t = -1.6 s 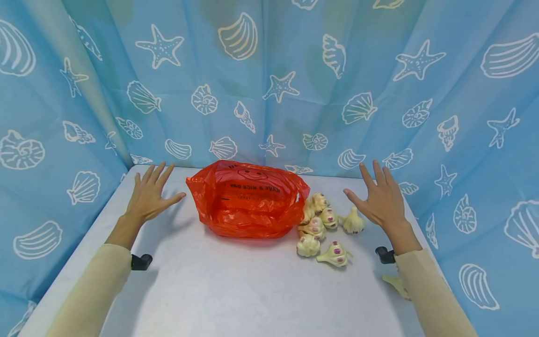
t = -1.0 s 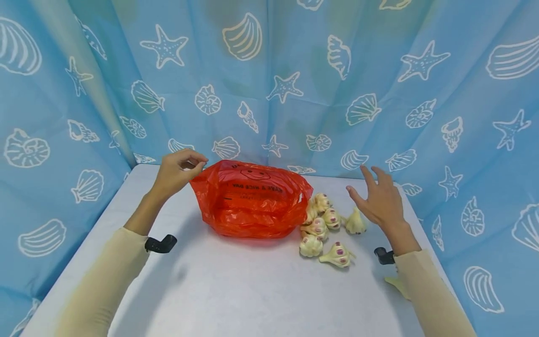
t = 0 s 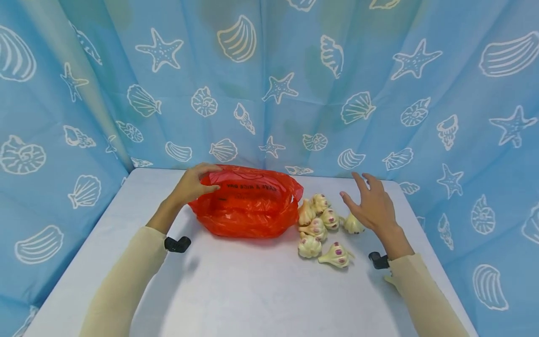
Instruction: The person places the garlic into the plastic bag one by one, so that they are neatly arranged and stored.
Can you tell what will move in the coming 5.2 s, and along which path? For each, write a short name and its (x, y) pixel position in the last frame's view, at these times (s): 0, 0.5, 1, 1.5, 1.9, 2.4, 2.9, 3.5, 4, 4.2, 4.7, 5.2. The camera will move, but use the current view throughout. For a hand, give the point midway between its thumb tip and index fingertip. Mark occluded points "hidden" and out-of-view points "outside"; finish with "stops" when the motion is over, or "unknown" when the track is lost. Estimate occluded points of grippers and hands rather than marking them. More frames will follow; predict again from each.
red plastic bag: (248, 202) (247, 202) (241, 199) (241, 199) (250, 206) (251, 210) (251, 217) (251, 216) (254, 208) stops
left hand: (227, 177) (231, 186) (220, 173) (204, 169) (214, 181) (219, 191) (210, 183) (228, 204) (227, 200) (225, 194) (232, 197) (231, 203)
right hand: (349, 183) (347, 183) (346, 185) (346, 186) (325, 188) (299, 192) (307, 194) (302, 195) stops

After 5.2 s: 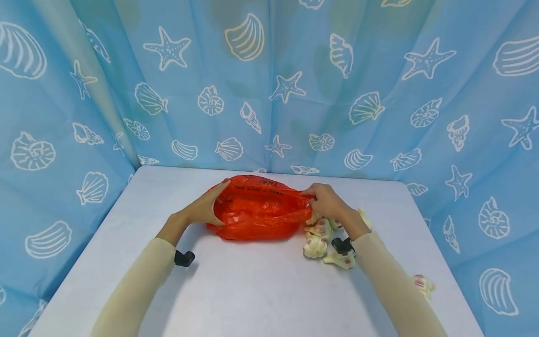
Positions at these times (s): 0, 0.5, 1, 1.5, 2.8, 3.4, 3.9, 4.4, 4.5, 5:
red plastic bag: (259, 208) (252, 213) (248, 212) (249, 213) (252, 217) (253, 216) (254, 215) (259, 216) stops
left hand: (236, 202) (231, 208) (232, 204) (234, 205) (231, 209) (227, 210) (229, 210) (236, 209) unknown
right hand: (308, 199) (287, 205) (283, 208) (291, 218) (290, 211) (310, 216) (319, 238) (320, 245) (319, 247) (316, 253)

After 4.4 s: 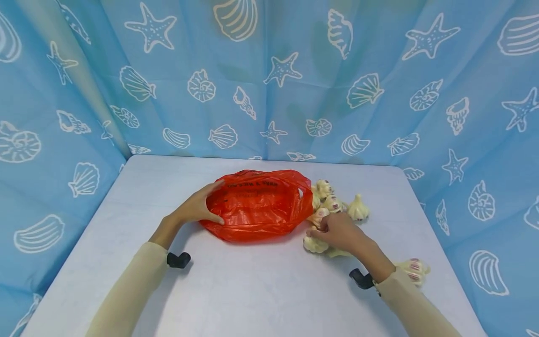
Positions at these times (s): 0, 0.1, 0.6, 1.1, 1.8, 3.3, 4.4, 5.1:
white garlic bulb: (315, 242) (314, 242) (316, 243) (318, 235) (319, 234) (318, 234) (314, 219) (289, 185)
right hand: (318, 233) (317, 236) (313, 241) (313, 233) (316, 226) (314, 230) (311, 214) (290, 181)

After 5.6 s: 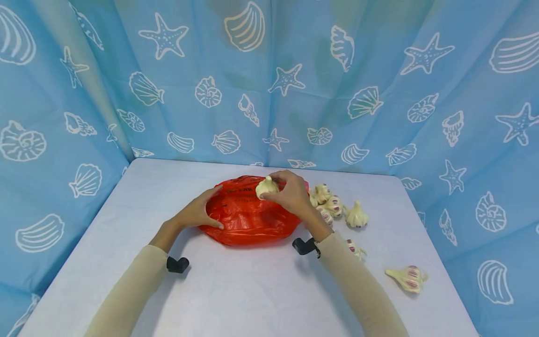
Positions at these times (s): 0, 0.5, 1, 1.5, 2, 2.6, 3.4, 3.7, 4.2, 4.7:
right hand: (269, 185) (265, 192) (274, 190) (277, 189) (278, 189) (278, 188) (276, 184) (281, 176) (324, 173) (353, 189)

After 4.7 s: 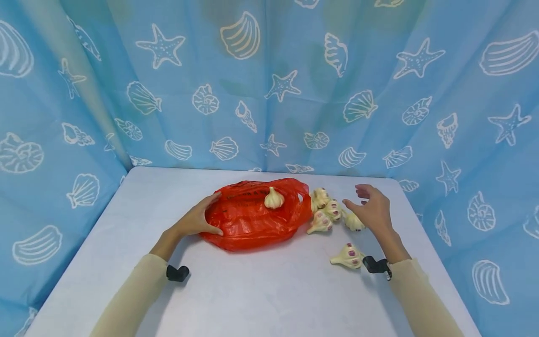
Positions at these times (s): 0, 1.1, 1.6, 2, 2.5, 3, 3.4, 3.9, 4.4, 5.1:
white garlic bulb: (355, 221) (355, 218) (356, 218) (356, 218) (357, 216) (359, 209) (351, 197) (335, 184) (317, 178) (292, 175)
right hand: (350, 192) (354, 209) (354, 213) (354, 214) (355, 212) (357, 205) (349, 194) (332, 181) (314, 176) (291, 173)

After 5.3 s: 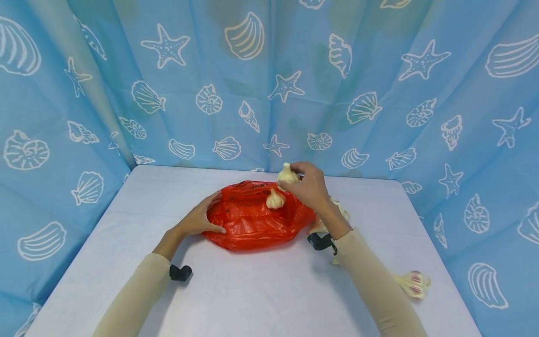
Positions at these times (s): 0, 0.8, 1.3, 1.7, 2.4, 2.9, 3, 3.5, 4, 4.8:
white garlic bulb: (287, 177) (264, 192) (255, 198) stops
right hand: (287, 174) (264, 188) (256, 194) stops

